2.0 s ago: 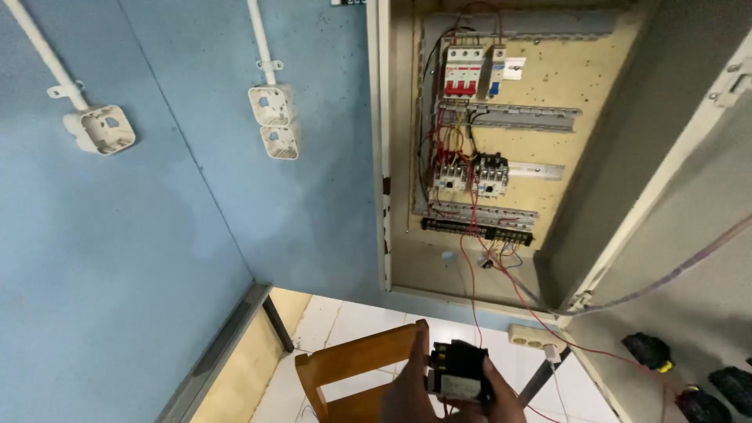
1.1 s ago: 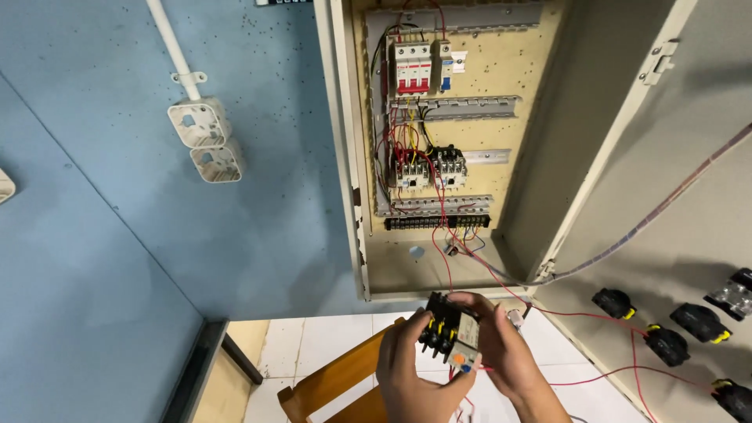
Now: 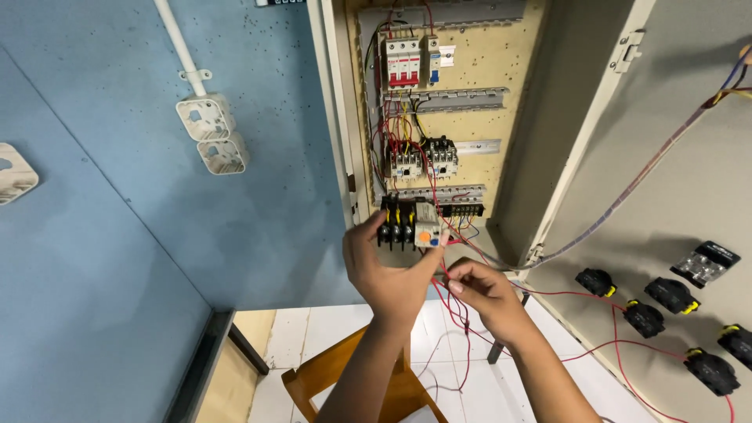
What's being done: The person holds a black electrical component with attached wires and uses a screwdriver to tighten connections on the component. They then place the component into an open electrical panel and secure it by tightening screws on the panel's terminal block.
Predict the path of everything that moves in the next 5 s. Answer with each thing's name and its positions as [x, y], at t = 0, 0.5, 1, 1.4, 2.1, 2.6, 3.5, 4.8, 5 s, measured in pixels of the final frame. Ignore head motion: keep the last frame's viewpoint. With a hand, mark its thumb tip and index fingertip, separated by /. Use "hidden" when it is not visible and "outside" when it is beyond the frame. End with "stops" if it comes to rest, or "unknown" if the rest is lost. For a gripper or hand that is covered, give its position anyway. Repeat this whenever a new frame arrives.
black overload relay with red wires: [410, 224] [402, 212] [400, 221] [407, 238] [410, 237] [394, 219] [403, 224] [381, 212] [400, 214]
left hand: [433, 234]/[385, 214] [424, 224]/[375, 196] [421, 236]/[368, 201] [436, 263]/[374, 213] [444, 252]/[381, 218] [421, 225]/[369, 207] [443, 233]/[377, 214] [413, 219]/[356, 201] [428, 225]/[376, 205]
right hand: [452, 285]/[447, 277] [454, 296]/[454, 293] [464, 294]/[457, 295] [449, 317]/[444, 322] [449, 295]/[441, 283] [475, 319]/[457, 322] [472, 316]/[477, 295] [486, 404]/[476, 397] [487, 315]/[487, 298]

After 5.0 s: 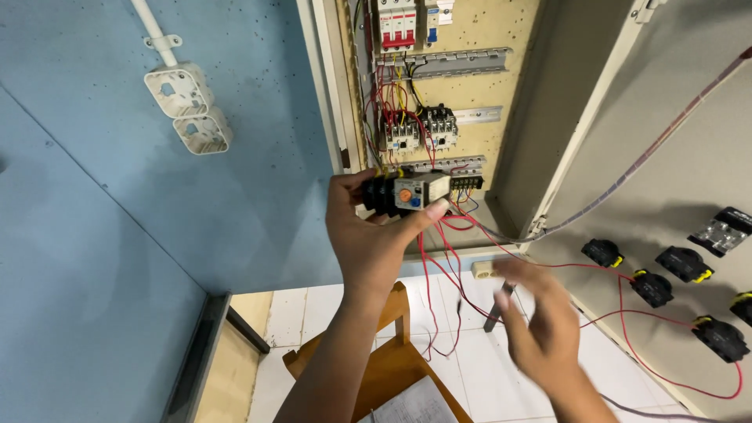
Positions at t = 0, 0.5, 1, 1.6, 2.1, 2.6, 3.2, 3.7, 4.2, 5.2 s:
black overload relay with red wires: [405, 192] [418, 202] [422, 203] [424, 215] [431, 216] [461, 199] [466, 188] [446, 195] [431, 214] [427, 236]
left hand: [437, 203]/[377, 183] [451, 226]/[394, 180] [459, 238]/[396, 160] [403, 224]/[391, 191] [437, 279]/[439, 282] [405, 322]/[410, 334] [317, 373]/[326, 380] outside/[276, 422] [227, 406]/[240, 398] [260, 398]/[268, 404]
right hand: [502, 298]/[500, 280] [473, 220]/[465, 198] [446, 228]/[457, 193] [435, 234]/[446, 197] [444, 232]/[454, 202] [474, 210]/[488, 187] [485, 187]/[503, 192] [475, 181]/[493, 203] [457, 191]/[484, 216] [459, 212]/[482, 238]

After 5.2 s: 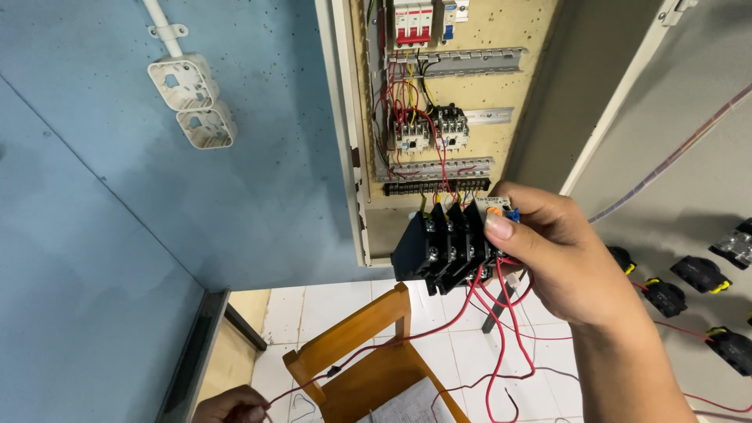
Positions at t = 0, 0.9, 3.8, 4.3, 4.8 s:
black overload relay with red wires: [452, 243] [484, 234] [490, 225] [466, 248] [492, 258]
left hand: [263, 402]/[271, 408] [297, 366]/[301, 378] unknown
right hand: [488, 219]/[510, 247] [512, 219]/[531, 243] [514, 214]/[528, 233] [485, 238]/[501, 258] [515, 252]/[529, 269]

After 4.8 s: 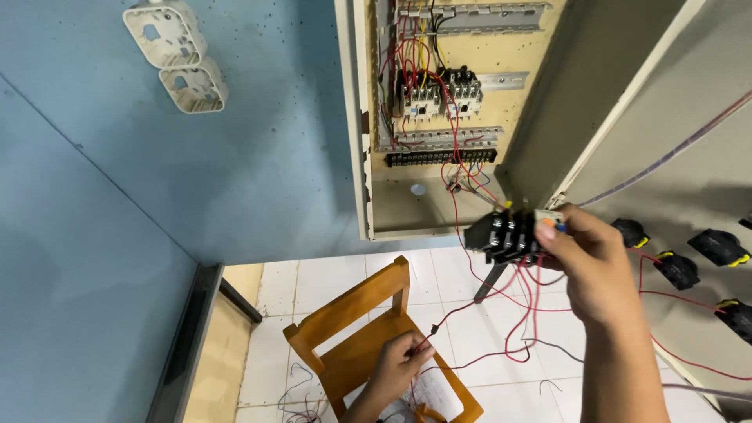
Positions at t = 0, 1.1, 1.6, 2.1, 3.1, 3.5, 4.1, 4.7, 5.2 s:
black overload relay with red wires: [513, 235] [466, 359] [458, 336] [449, 306] [463, 282] [464, 272] [469, 273] [467, 278] [464, 279]
green-handled screwdriver: hidden [360, 401] [361, 370] [363, 321] [416, 254] [420, 248] [419, 247] [416, 254] [411, 254]
left hand: [432, 352]/[424, 359] [366, 411]/[369, 419] unknown
right hand: [540, 229]/[554, 247] [482, 353]/[483, 353] unknown

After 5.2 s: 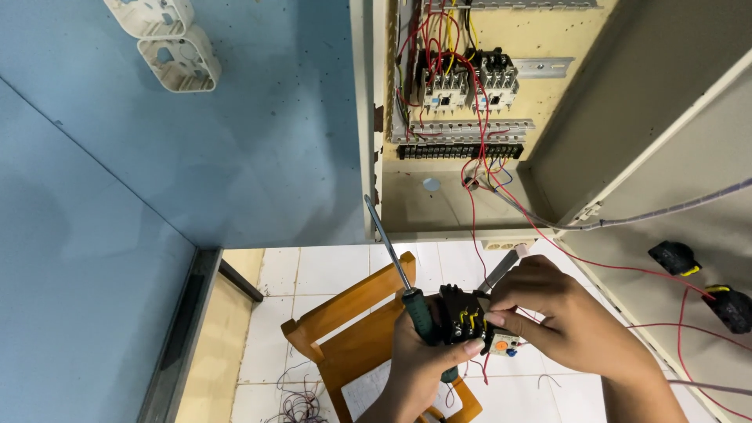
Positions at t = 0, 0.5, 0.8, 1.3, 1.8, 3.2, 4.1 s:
black overload relay with red wires: [474, 321] [468, 321] [464, 306] hidden hidden [460, 215] [445, 155]
green-handled screwdriver: [410, 291] [407, 291] [418, 288] [423, 307] [379, 324] [510, 226] [472, 161]
left hand: [483, 342]/[479, 313] [477, 341]/[470, 310] [501, 350]/[490, 311] unknown
right hand: [486, 316]/[492, 324] [482, 314]/[464, 297] [463, 329]/[472, 307] [417, 322]/[441, 314] [373, 336]/[399, 323] [469, 239]/[483, 216] [455, 171]/[468, 168]

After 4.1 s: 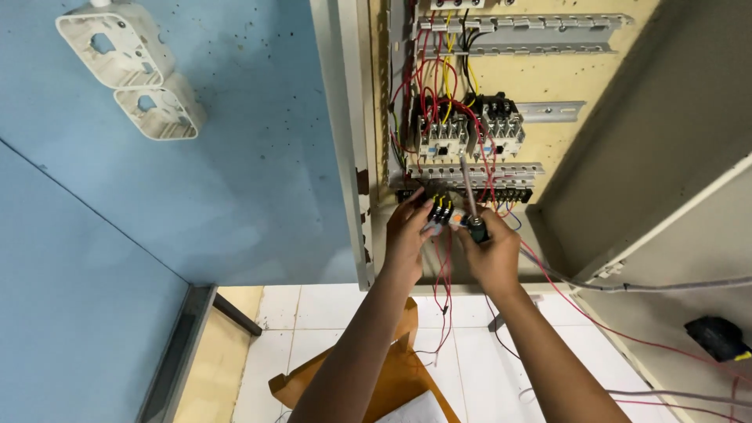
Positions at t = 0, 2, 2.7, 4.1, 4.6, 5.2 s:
black overload relay with red wires: [444, 210] [444, 173] [443, 174] [420, 260] [406, 262] [406, 262]
green-handled screwdriver: [475, 219] [485, 382] [482, 321] [480, 304] [476, 239] [477, 235]
left hand: [433, 200]/[423, 189] [428, 170]/[422, 164] [427, 171]/[420, 164] [392, 261]/[380, 258] [481, 237]/[481, 240] [476, 222]/[480, 225]
right hand: [455, 228]/[470, 227] [495, 402]/[487, 383] [479, 360]/[492, 325] [489, 351]/[492, 315] [480, 290]/[494, 250] [495, 272]/[490, 252]

